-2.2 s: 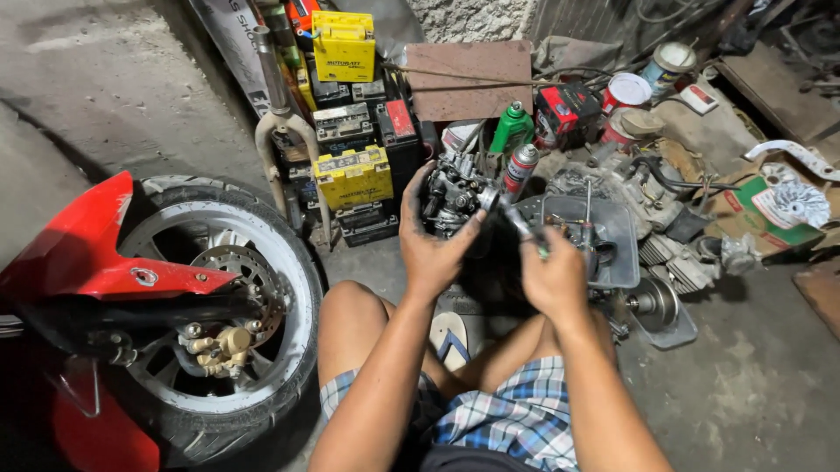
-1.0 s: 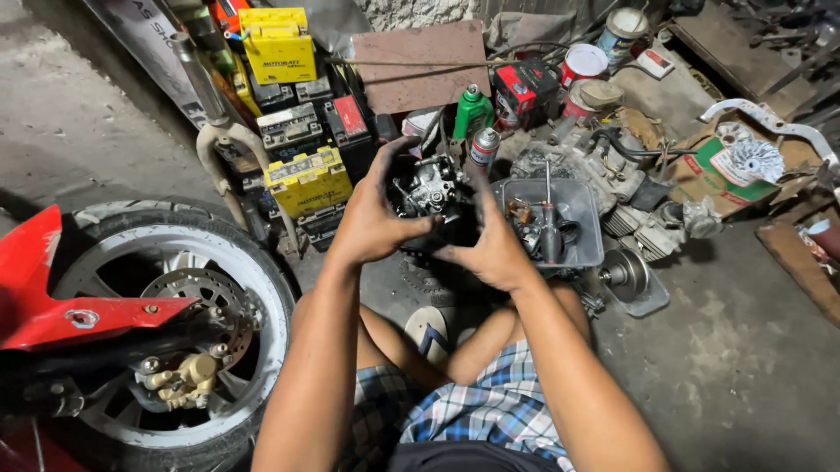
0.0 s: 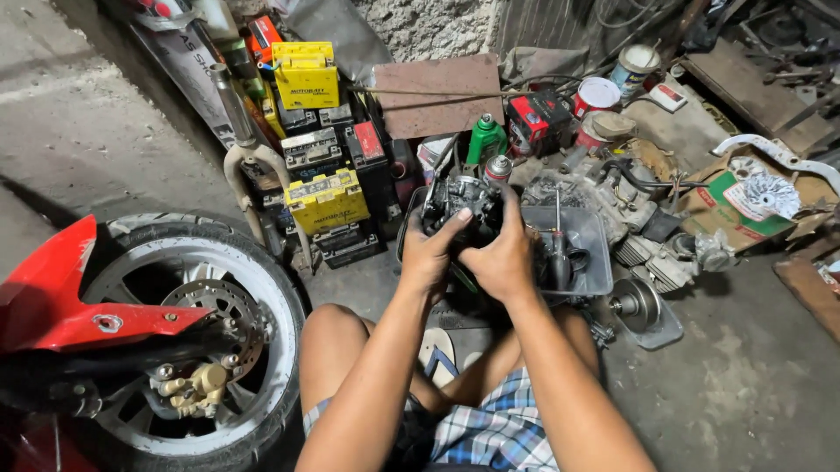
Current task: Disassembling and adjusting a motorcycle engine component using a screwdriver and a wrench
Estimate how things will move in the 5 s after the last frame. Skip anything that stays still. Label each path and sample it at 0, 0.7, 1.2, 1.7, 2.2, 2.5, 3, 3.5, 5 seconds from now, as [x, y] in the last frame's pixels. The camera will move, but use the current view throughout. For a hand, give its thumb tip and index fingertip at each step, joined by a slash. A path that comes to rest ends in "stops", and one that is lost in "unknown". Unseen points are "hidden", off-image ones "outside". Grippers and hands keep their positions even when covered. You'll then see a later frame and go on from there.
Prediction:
metal carburetor: [462, 207] [438, 203] [417, 202] [407, 191] [402, 191] [406, 191] [406, 195] [403, 199] [400, 200]
long black and red screwdriver: [559, 249] [559, 243] [562, 222] [509, 250] [503, 251] [509, 249] [509, 238] [503, 243] [496, 242]
left hand: [468, 209]/[438, 200] [413, 189]/[443, 196] [397, 192]/[415, 196] [414, 196]/[391, 199] [427, 201]/[386, 194] [436, 216]/[385, 189] [436, 220]/[376, 193] [436, 223]/[379, 199] [429, 220]/[376, 202]
right hand: [453, 241]/[494, 182] [553, 266]/[572, 248] [562, 246]/[570, 225] [528, 278]/[524, 249] [523, 276]/[522, 251] [537, 278]/[533, 242] [531, 266]/[533, 227] [512, 250]/[540, 211] [508, 263]/[542, 202]

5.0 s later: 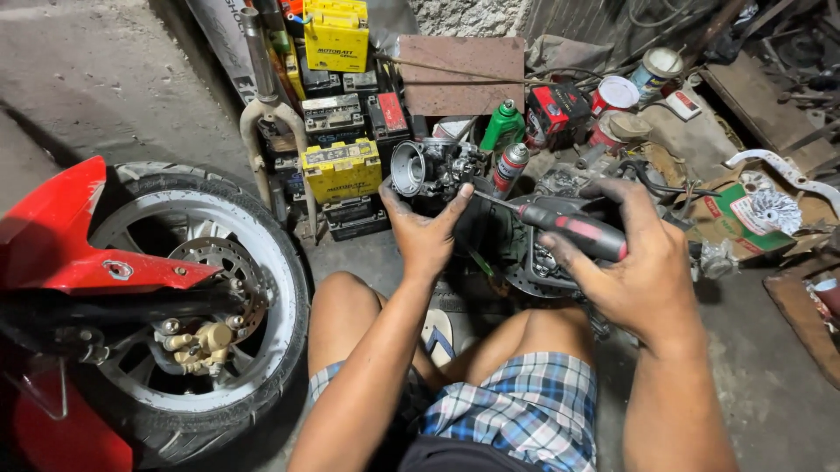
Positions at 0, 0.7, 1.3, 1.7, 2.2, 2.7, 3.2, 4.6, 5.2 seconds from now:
metal carburetor: [437, 169] [438, 172] [448, 174] [445, 173] [447, 176] [448, 172] [458, 176] [447, 177] [447, 178]
long black and red screwdriver: [551, 219] [551, 218] [558, 223] [557, 221] [560, 221] [559, 218] [578, 215] [552, 204] [555, 199]
left hand: [465, 192]/[411, 168] [467, 196]/[411, 174] [473, 198]/[425, 178] [462, 191]/[428, 177] [456, 189]/[433, 175] [450, 189]/[438, 179] [474, 196]/[441, 174] [460, 192]/[432, 182] [459, 192]/[432, 184]
right hand: [552, 243]/[598, 184] [563, 232]/[593, 194] [570, 239]/[600, 184] [575, 249]/[600, 187] [579, 245]/[604, 188] [582, 241]/[608, 194] [595, 232]/[616, 168] [563, 224]/[581, 164] [562, 223]/[583, 171]

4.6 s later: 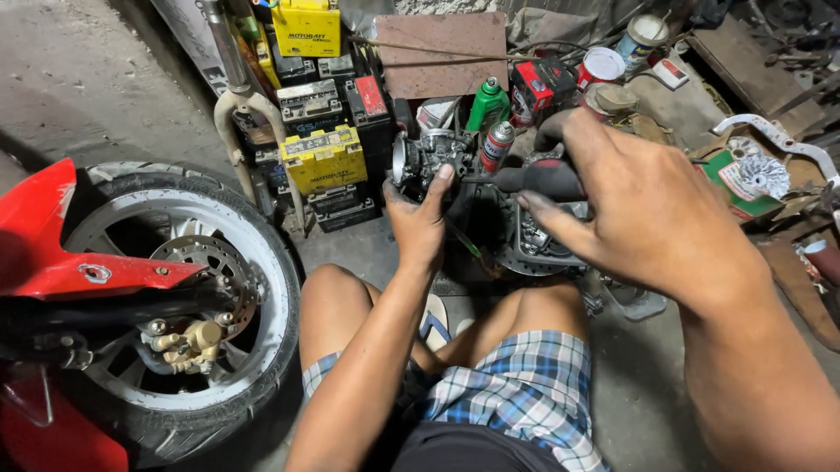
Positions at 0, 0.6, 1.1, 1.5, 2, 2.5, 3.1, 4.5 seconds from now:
long black and red screwdriver: [535, 180] [539, 175] [536, 170] [538, 167] [534, 166] [535, 171] [538, 167] [550, 163]
right hand: [547, 200]/[563, 136] [547, 199]/[566, 144] [541, 186]/[562, 126] [530, 163]/[578, 122] [523, 172]/[573, 136] [521, 173]/[565, 139] [542, 188]/[564, 115] [547, 174]/[581, 115]

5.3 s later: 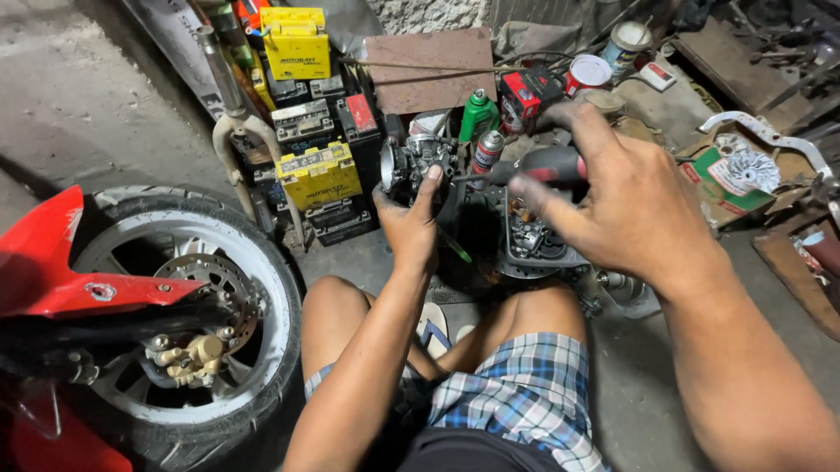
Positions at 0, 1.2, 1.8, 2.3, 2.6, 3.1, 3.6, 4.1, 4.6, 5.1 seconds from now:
metal carburetor: [420, 163] [420, 160] [417, 160] [421, 161] [418, 163] [422, 162] [429, 157] [433, 151] [438, 160] [437, 168]
long black and red screwdriver: [530, 169] [517, 167] [509, 166] [517, 169] [514, 175] [579, 192] [574, 234] [561, 237] [571, 240] [571, 240]
stubby black screwdriver: hidden hidden hidden hidden hidden hidden hidden hidden [508, 197] [477, 189]
left hand: [432, 177]/[407, 172] [435, 173]/[407, 168] [434, 172]/[406, 168] [437, 174]/[409, 170] [435, 173]/[406, 170] [428, 174]/[409, 169] [437, 158]/[409, 169] [437, 155]/[416, 169] [438, 161]/[420, 176] [443, 157]/[423, 175]
right hand: [527, 184]/[557, 114] [538, 169]/[563, 117] [540, 188]/[554, 108] [528, 192]/[564, 115] [539, 183]/[554, 129] [612, 206]/[636, 194] [565, 237]/[583, 227] [555, 253]/[570, 238] [486, 192]/[494, 179] [462, 184]/[466, 176]

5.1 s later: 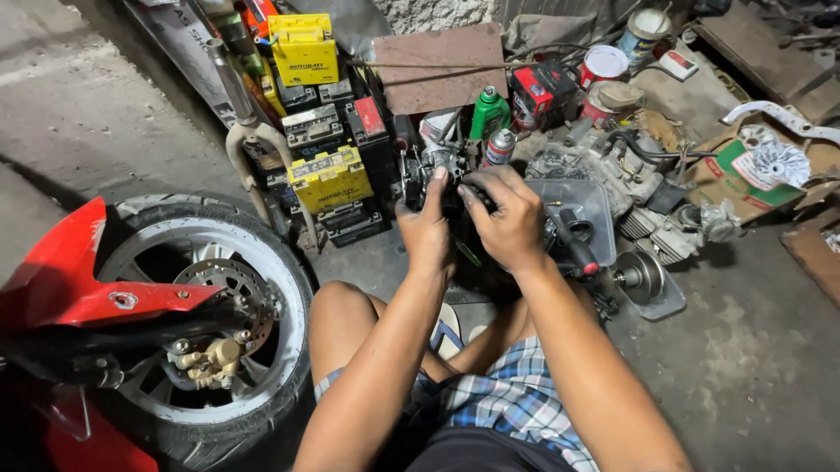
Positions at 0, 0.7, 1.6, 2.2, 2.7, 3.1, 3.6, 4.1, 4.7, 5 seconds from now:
metal carburetor: [437, 174] [426, 174] [427, 177] [435, 176] [435, 183] [431, 183] [429, 189] stops
stubby black screwdriver: [476, 194] [467, 190] [468, 198] [476, 193] [471, 201] [464, 201] [475, 203] [571, 175] [590, 192] [588, 216]
left hand: [442, 163]/[423, 181] [440, 160]/[417, 183] [447, 169]/[413, 189] [455, 172]/[416, 190] [451, 169]/[434, 186] [436, 175]/[432, 188] [435, 177]/[418, 192] [418, 182]/[404, 204] [422, 177]/[406, 197] [433, 180]/[410, 197]
right hand: [462, 190]/[464, 181] [456, 184]/[457, 179] [457, 194]/[459, 187] [463, 196]/[467, 187] [460, 193]/[462, 189] [452, 196]/[453, 184] [454, 200]/[459, 191] [549, 182]/[559, 175] [577, 195]/[584, 189] [579, 232]/[592, 221]

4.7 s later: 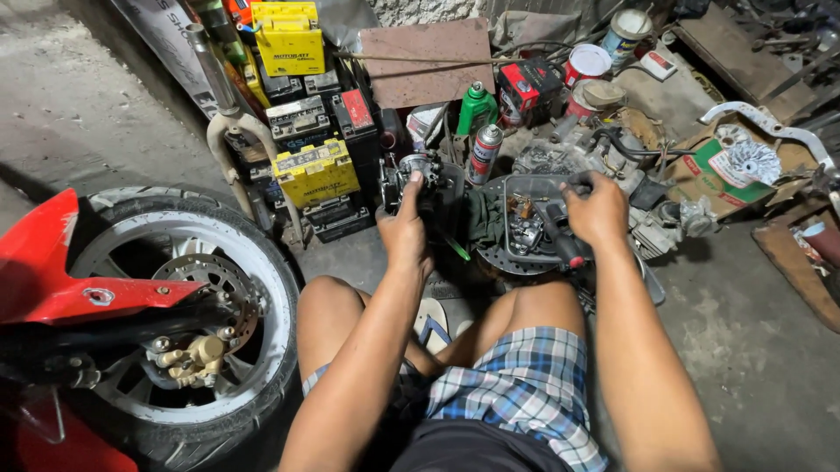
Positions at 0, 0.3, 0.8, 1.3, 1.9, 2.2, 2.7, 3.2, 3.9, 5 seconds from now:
metal carburetor: [413, 182] [417, 183] [425, 190] [429, 174] [437, 177] [444, 174] [458, 194] [462, 212] [430, 189] [452, 152]
long black and red screwdriver: [555, 233] [555, 233] [561, 234] [614, 245] [565, 228] [561, 223] [567, 227] [565, 231] [567, 231] [536, 201]
stubby black screwdriver: [577, 187] [576, 211] hidden hidden hidden hidden hidden hidden hidden hidden
left hand: [413, 169]/[396, 191] [424, 172]/[400, 190] [438, 188]/[411, 198] [440, 178]/[414, 182] [456, 173]/[423, 174] [477, 185]/[429, 178] [488, 201]/[452, 194] [487, 211]/[448, 208] [451, 192]/[408, 192] [483, 157]/[416, 161]
right hand: [565, 191]/[573, 184] [568, 226]/[579, 216] [564, 229]/[581, 216] [611, 235]/[611, 229] [558, 240]/[572, 224] [557, 239]/[567, 221] [570, 238]/[579, 221] [568, 242]/[577, 226] [574, 249]/[582, 226] [531, 211]/[533, 186]

